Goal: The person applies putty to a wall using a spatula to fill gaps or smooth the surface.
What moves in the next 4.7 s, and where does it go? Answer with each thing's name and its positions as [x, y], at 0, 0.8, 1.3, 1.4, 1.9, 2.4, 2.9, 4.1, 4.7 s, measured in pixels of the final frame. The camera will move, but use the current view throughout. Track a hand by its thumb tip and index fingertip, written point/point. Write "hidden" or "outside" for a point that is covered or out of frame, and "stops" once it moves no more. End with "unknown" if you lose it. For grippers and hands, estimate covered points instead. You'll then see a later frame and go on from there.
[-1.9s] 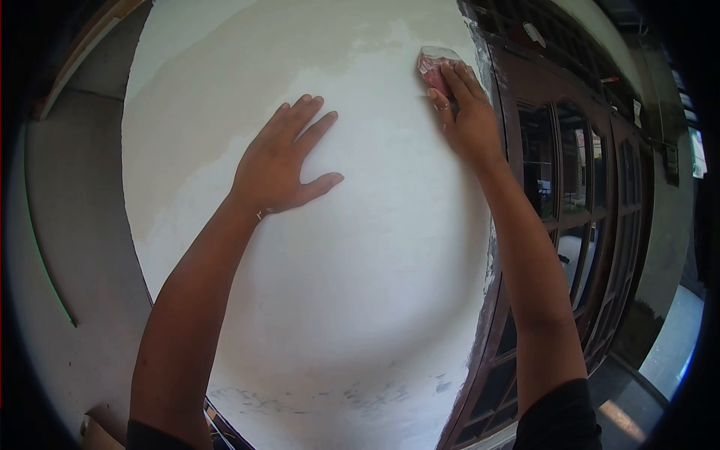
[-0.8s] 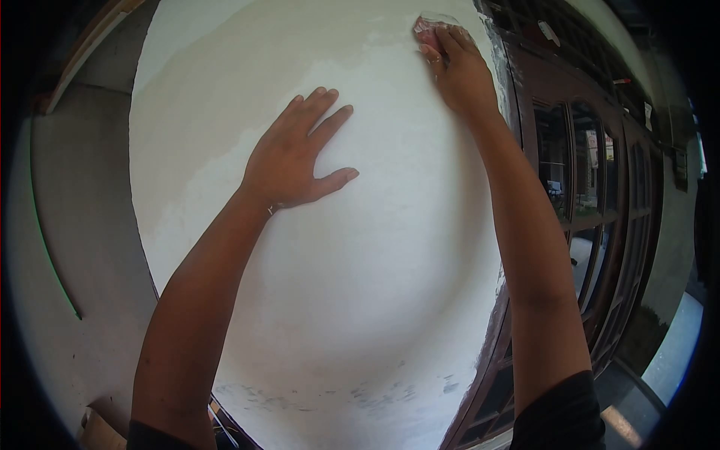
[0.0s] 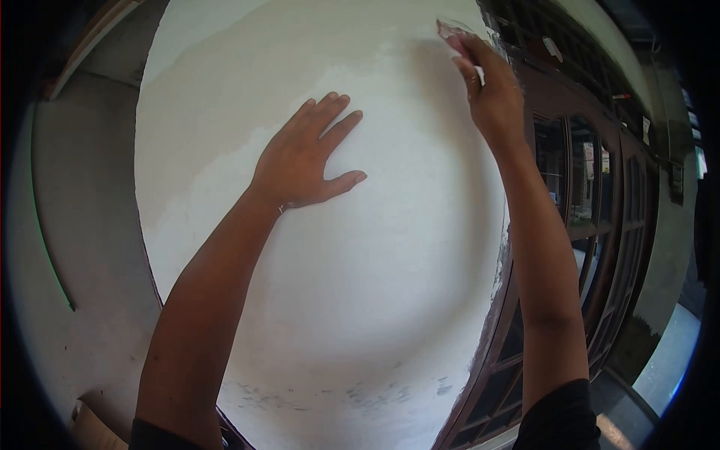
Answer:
red plastic putty spatula: [457, 38] [481, 49] [477, 44] [468, 37] [476, 43] [484, 64] [426, 28] [470, 51] [447, 49]
right hand: [458, 58]/[468, 45] [492, 50]/[491, 55] [487, 42]/[488, 48] [481, 41]/[485, 48] [487, 44]/[490, 50] [494, 64]/[495, 71] [451, 50]/[438, 26] [477, 52]/[477, 59] [458, 51]/[464, 58]

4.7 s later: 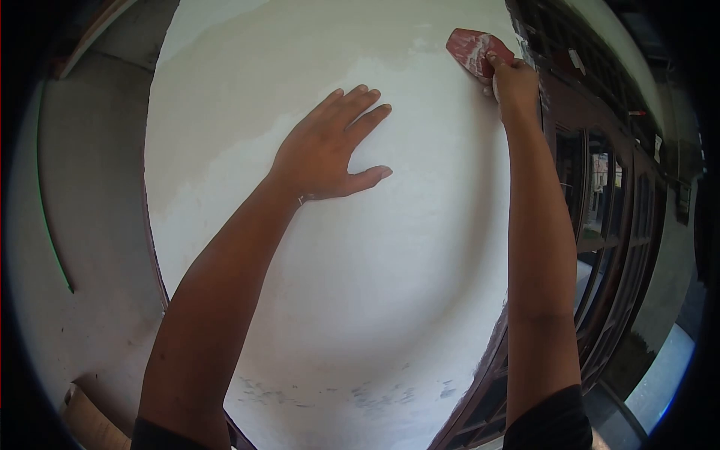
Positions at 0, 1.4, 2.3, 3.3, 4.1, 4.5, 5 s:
red plastic putty spatula: [478, 53] outside outside outside outside outside outside
right hand: [489, 55]/[493, 63] outside outside outside outside outside outside

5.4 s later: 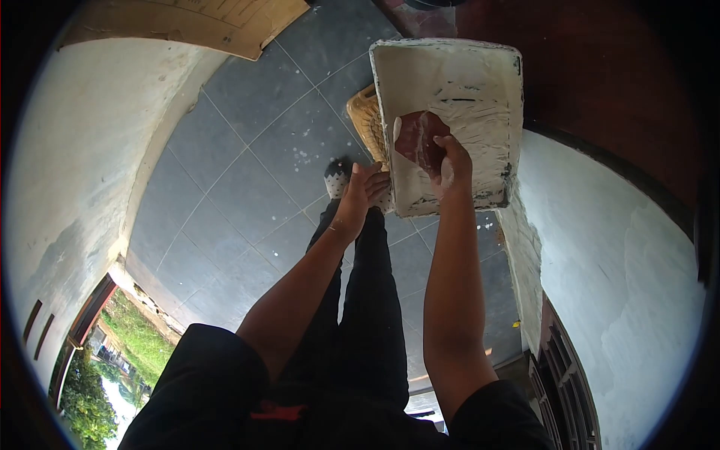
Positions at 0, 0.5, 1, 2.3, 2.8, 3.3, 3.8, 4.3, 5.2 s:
red plastic putty spatula: [421, 139] [477, 191] [628, 419] hidden hidden hidden hidden hidden hidden
left hand: [354, 161]/[382, 165] [332, 184]/[359, 182] [458, 276]/[477, 215] unknown
right hand: [439, 136]/[435, 131] [502, 205]/[489, 176] unknown

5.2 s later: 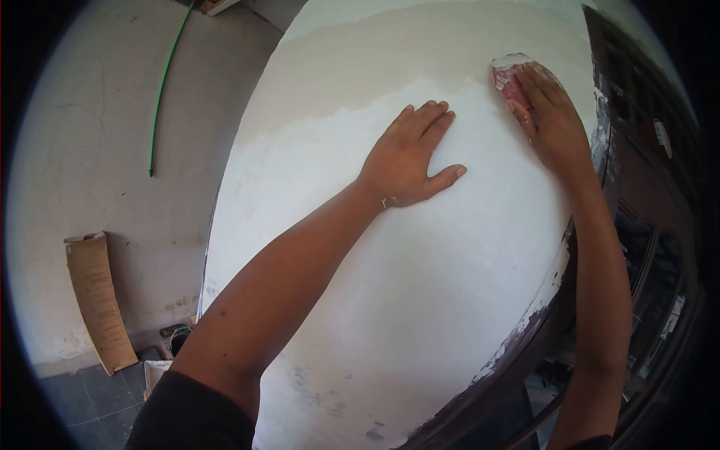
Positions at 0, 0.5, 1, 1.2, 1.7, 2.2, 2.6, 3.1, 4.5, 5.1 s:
red plastic putty spatula: [516, 81] [507, 74] [493, 88] [509, 100] [521, 104] [522, 97] [497, 90] [486, 78] [528, 90] [524, 79]
right hand: [512, 99]/[522, 70] [506, 92]/[515, 63] [495, 110]/[504, 78] [507, 122]/[515, 89] [519, 132]/[526, 97] [519, 125]/[527, 91] [497, 117]/[506, 86] [487, 98]/[494, 68] [542, 82]/[556, 85] [548, 73]/[562, 76]

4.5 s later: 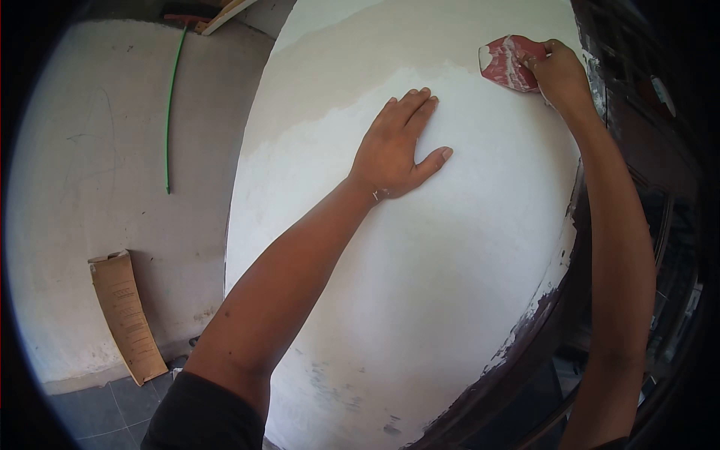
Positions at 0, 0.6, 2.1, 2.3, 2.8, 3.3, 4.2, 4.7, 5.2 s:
red plastic putty spatula: [512, 63] [506, 53] [239, 409] [219, 405] [200, 386] [203, 403] [198, 423] [195, 421] [192, 415]
left hand: [443, 150]/[431, 100] [444, 150]/[429, 102] [148, 415]/[149, 401] [127, 408]/[131, 398] unknown
right hand: [524, 51]/[540, 53] [528, 41]/[545, 43] [247, 408]/[248, 405] [229, 401]/[228, 401] [202, 386]/[206, 383] [205, 403]/[208, 404] [201, 422]/[204, 424] [196, 420]/[200, 422] [195, 411]/[197, 413]

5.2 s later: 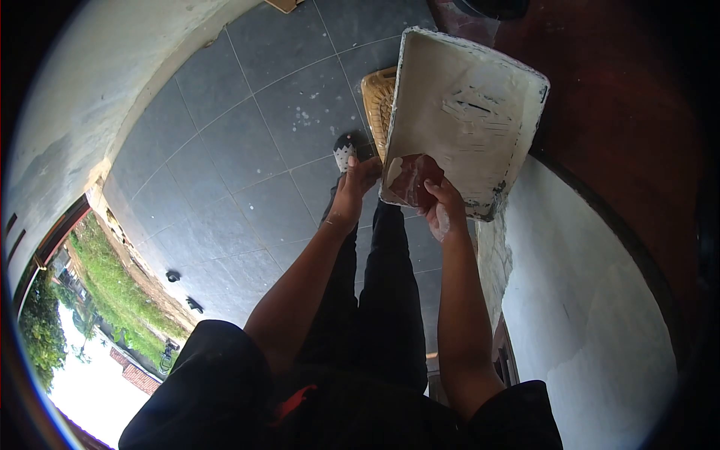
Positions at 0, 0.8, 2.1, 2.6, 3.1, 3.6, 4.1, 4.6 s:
red plastic putty spatula: [414, 180] [443, 188] outside hidden hidden hidden hidden hidden
right hand: [429, 179]/[426, 168] [483, 193]/[451, 176] outside/[553, 448] unknown

